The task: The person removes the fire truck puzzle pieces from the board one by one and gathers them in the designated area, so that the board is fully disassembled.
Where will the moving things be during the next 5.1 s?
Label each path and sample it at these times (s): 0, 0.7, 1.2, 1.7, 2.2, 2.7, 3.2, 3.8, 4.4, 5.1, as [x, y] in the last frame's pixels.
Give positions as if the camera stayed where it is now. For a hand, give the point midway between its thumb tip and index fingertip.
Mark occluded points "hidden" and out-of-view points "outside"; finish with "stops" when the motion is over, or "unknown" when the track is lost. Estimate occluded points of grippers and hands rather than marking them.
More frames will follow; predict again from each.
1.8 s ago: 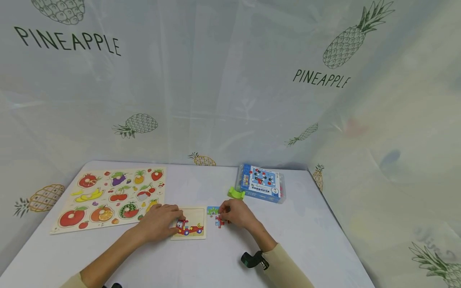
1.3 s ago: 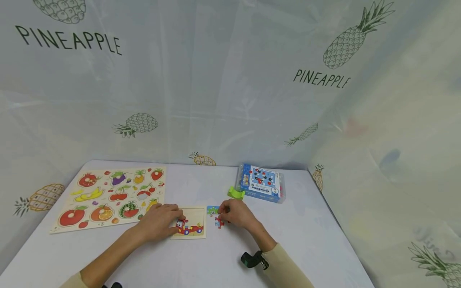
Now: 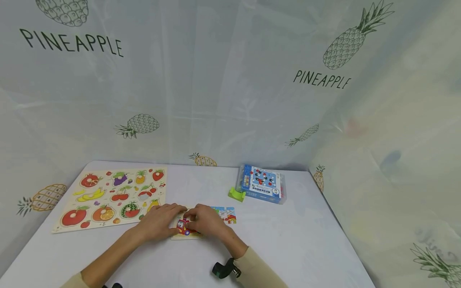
truck cab window jigsaw piece: [181, 223] [181, 223] [182, 223] [185, 221] [197, 216] [207, 220] [210, 221] stops
right hand: [183, 226] [182, 225] [182, 225] [185, 223] [200, 216] [208, 219] [211, 220] [212, 221] [212, 226] [212, 225]

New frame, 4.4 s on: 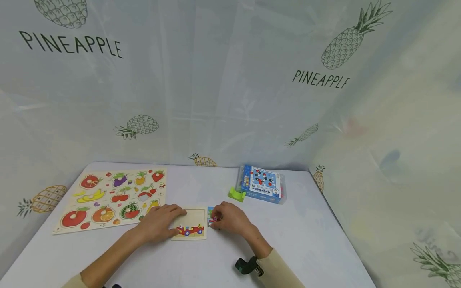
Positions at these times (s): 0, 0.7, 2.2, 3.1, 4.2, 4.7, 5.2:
truck rear wheel jigsaw piece: [200, 231] [200, 231] [198, 231] [199, 230] [199, 229] [208, 222] [226, 227]
right hand: [212, 226] [212, 225] [197, 233] [197, 233] [198, 230] [209, 222] [228, 225]

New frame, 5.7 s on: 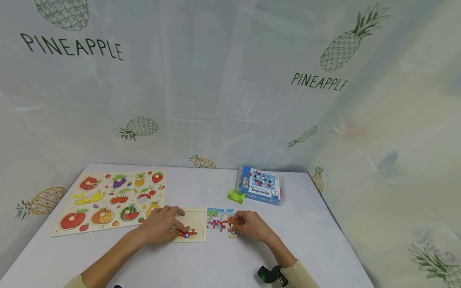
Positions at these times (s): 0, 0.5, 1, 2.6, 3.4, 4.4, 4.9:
truck front wheel jigsaw piece: [188, 235] [188, 235] [188, 235] [188, 234] [188, 234] [195, 230] [216, 228]
right hand: [234, 231] [234, 232] [234, 233] [188, 238] [188, 237] [195, 230] [217, 228]

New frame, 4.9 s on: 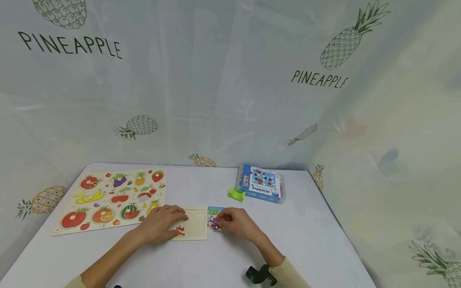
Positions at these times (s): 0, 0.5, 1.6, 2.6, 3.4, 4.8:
truck front wheel jigsaw piece: [217, 226] [221, 232] [223, 233] hidden [225, 231] hidden
truck front bumper jigsaw piece: [180, 231] [180, 231] [180, 231] [180, 231] [181, 231] [212, 232]
right hand: [218, 227] [222, 232] [217, 231] [180, 234] [181, 231] [212, 231]

